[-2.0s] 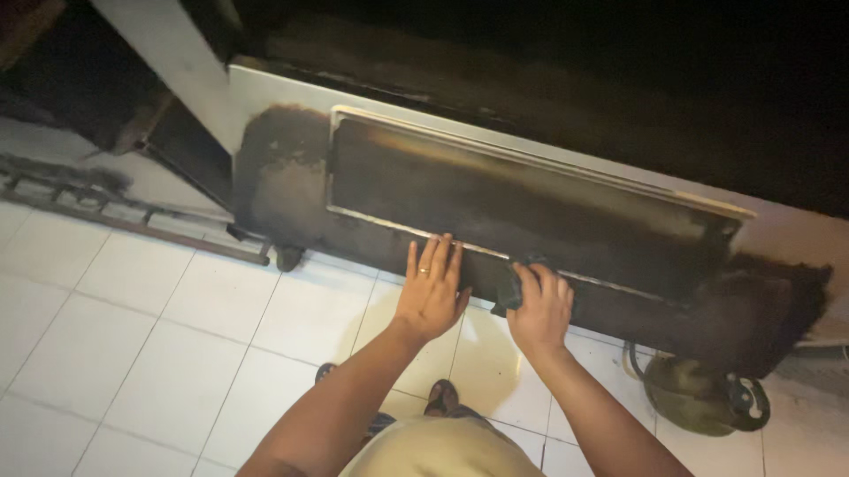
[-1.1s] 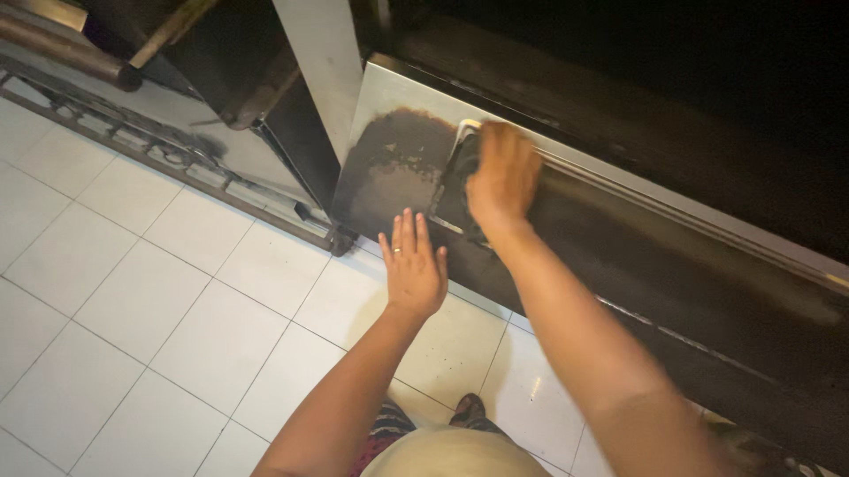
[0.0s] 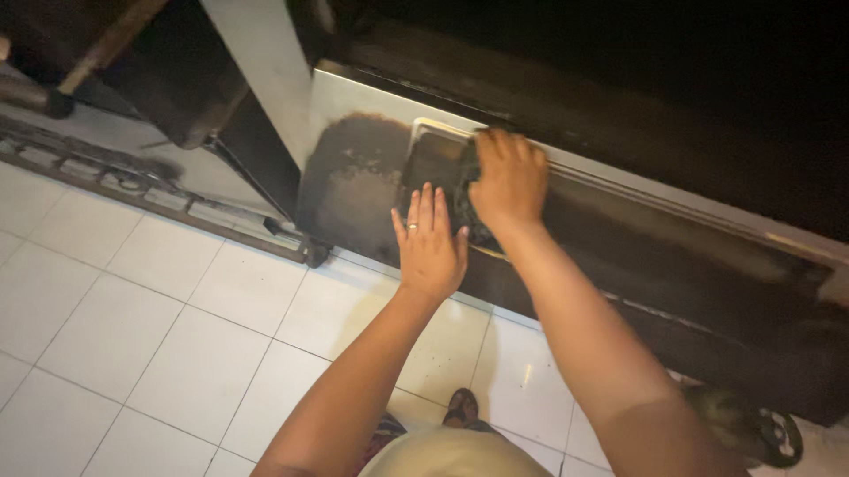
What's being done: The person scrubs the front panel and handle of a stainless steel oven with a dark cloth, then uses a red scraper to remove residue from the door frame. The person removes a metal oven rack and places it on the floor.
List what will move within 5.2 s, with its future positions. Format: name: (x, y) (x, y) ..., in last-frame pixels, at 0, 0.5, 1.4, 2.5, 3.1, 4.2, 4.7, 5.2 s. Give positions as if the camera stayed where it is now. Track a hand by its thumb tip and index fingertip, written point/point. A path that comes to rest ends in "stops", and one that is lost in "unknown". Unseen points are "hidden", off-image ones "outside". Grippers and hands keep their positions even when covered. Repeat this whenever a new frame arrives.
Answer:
dark cleaning cloth: (470, 186) (677, 226) (642, 182) (719, 225) (706, 231) (763, 255) (559, 172) (456, 134)
left hand: (464, 233)/(437, 192) (559, 245)/(537, 191) (598, 207)/(601, 156) (595, 212)/(606, 158) (587, 215)/(606, 158) (589, 224)/(607, 157) (536, 238)/(516, 175) (449, 251)/(408, 207)
right hand: (480, 179)/(480, 137) (690, 221)/(732, 196) (643, 197)/(678, 170) (703, 248)/(759, 217) (686, 252)/(729, 216) (766, 257)/(809, 229) (563, 184)/(558, 152) (460, 142)/(456, 113)

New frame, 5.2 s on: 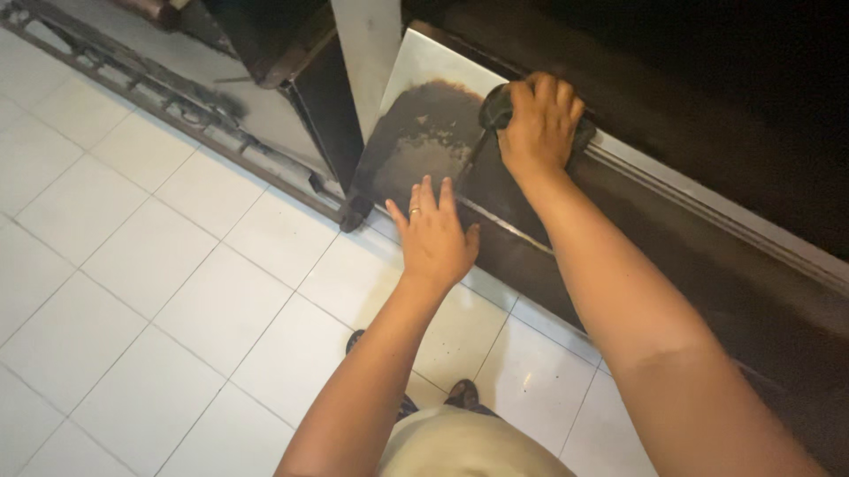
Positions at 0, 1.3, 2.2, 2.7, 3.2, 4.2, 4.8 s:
dark cleaning cloth: (504, 113) (682, 218) (678, 195) (785, 279) (829, 315) (752, 272) (754, 282)
left hand: (473, 230)/(441, 178) (572, 273)/(567, 240) (657, 230)/(669, 187) (703, 251)/(729, 191) (694, 241)/(723, 193) (691, 241)/(727, 194) (686, 240)/(721, 196)
right hand: (506, 122)/(510, 90) (682, 238)/(714, 205) (688, 218)/(696, 193) (807, 298)/outside (835, 316)/outside (765, 286)/(824, 278) (770, 300)/(819, 285)

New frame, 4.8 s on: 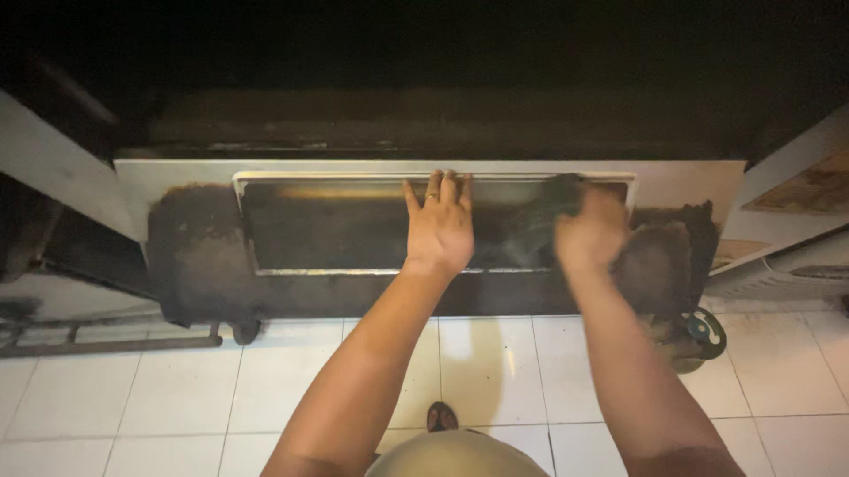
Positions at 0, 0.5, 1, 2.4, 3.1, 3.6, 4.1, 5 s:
dark cleaning cloth: (549, 212) (534, 221) (394, 186) (173, 240) (141, 174) (261, 189) (319, 230) (493, 178)
left hand: (459, 216)/(463, 170) (507, 421)/(534, 387) outside (211, 293)/(205, 274) (217, 295)/(212, 277) (262, 276)/(257, 254) (362, 320)/(366, 310) (448, 287)/(438, 263)
right hand: (566, 219)/(586, 192) (545, 224)/(565, 190) (401, 197)/(389, 167) (178, 225)/(154, 212) (161, 158)/(157, 116) (298, 221)/(282, 167) (357, 250)/(340, 212) (477, 209)/(491, 192)

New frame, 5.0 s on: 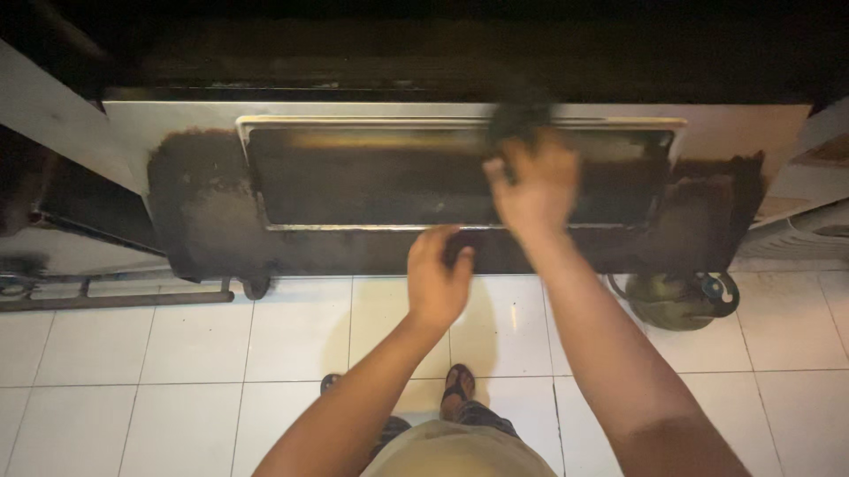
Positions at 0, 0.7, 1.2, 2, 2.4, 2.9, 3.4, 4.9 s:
dark cleaning cloth: (515, 133) (602, 126) (569, 117) (668, 117) (728, 125) (548, 99) (563, 114) (208, 143)
left hand: (467, 252)/(456, 227) (480, 206)/(469, 141) (548, 187)/(537, 102) (543, 182)/(550, 113) (547, 174)/(558, 112) (540, 182)/(537, 118) (473, 194)/(448, 145) (330, 268)/(306, 242)
right hand: (497, 168)/(512, 149) (612, 124)/(640, 109) (566, 115)/(586, 98) (670, 117)/(697, 103) (744, 111)/(770, 102) (548, 113)/(559, 96) (566, 124)/(589, 101) (220, 152)/(203, 125)

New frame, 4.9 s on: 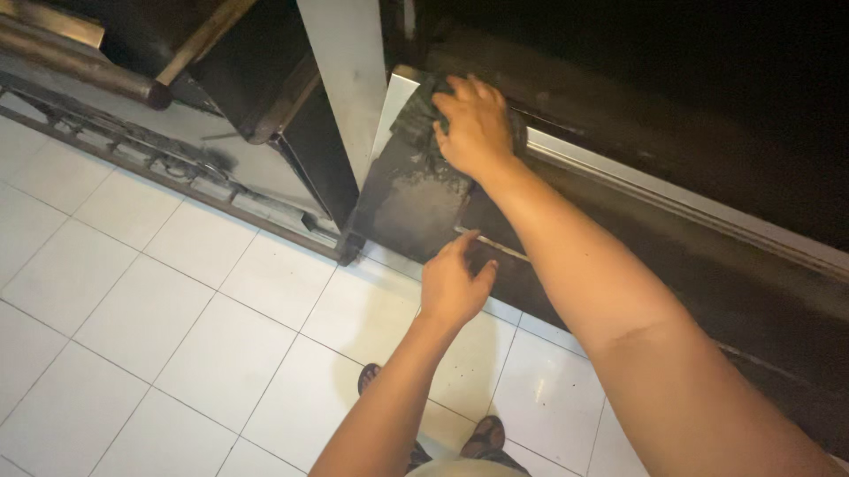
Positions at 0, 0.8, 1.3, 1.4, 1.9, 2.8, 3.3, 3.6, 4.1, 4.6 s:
dark cleaning cloth: (431, 117) (678, 242) (783, 288) (732, 291) (604, 392) (566, 364) (574, 359) (603, 376) (708, 374) (723, 381)
steel oven door with window and handle: (637, 245) (637, 245) (637, 245) (637, 245) (648, 262) (640, 246) (644, 244) (658, 241) (724, 243) (739, 180)
left hand: (491, 266)/(475, 234) (555, 312)/(538, 284) (613, 333)/(596, 317) (597, 336)/(594, 335) (513, 304)/(549, 298) (520, 298)/(544, 294) (505, 290)/(529, 291) (514, 282)/(531, 273) (605, 230)/(614, 235) (688, 143)/(667, 176)
right hand: (436, 128)/(435, 101) (690, 252)/(703, 238) (768, 306)/(810, 291) (717, 318)/(746, 295) (627, 383)/(626, 358) (591, 323)/(575, 318) (615, 326)/(587, 319) (647, 345)/(618, 334) (796, 319)/(767, 289) (775, 293)/(781, 264)

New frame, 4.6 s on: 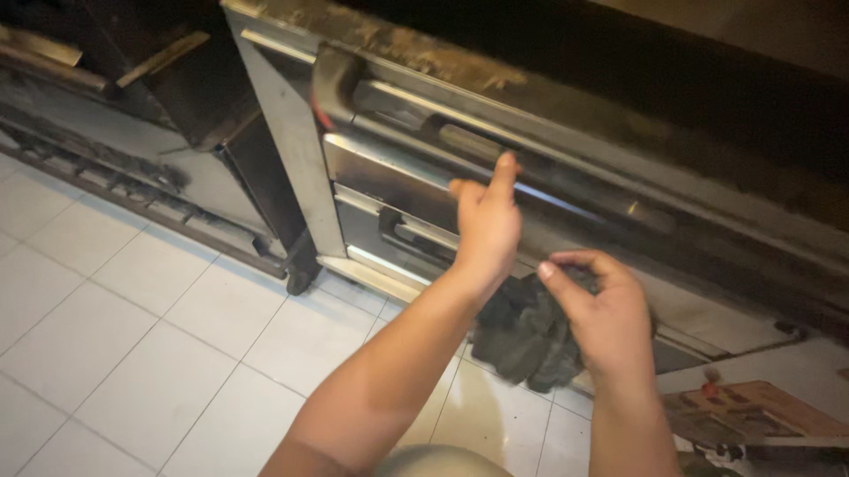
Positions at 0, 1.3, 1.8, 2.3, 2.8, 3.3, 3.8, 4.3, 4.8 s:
dark cleaning cloth: (527, 334) (540, 159) (501, 165) (487, 158) (377, 133) (383, 129) (362, 144) (355, 153) (337, 150)
steel oven door with window and handle: (557, 192) (569, 183) (551, 166) (549, 168) (529, 139) (520, 151) (520, 163) (513, 162) (502, 146)
small orange-brown scrap: hidden outside outside outside (288, 36) (290, 36) (296, 49) (308, 58) (310, 69)
left hand: (505, 158)/(505, 187) (460, 69)/(468, 55) outside unknown
right hand: (550, 257)/(564, 242) (499, 73)/(507, 39) (497, 84)/(509, 63) (472, 68)/(480, 31) (393, 39)/(394, 2) (425, 61)/(410, 22) (411, 98)/(394, 57) (405, 109)/(388, 74) (388, 113)/(372, 94)

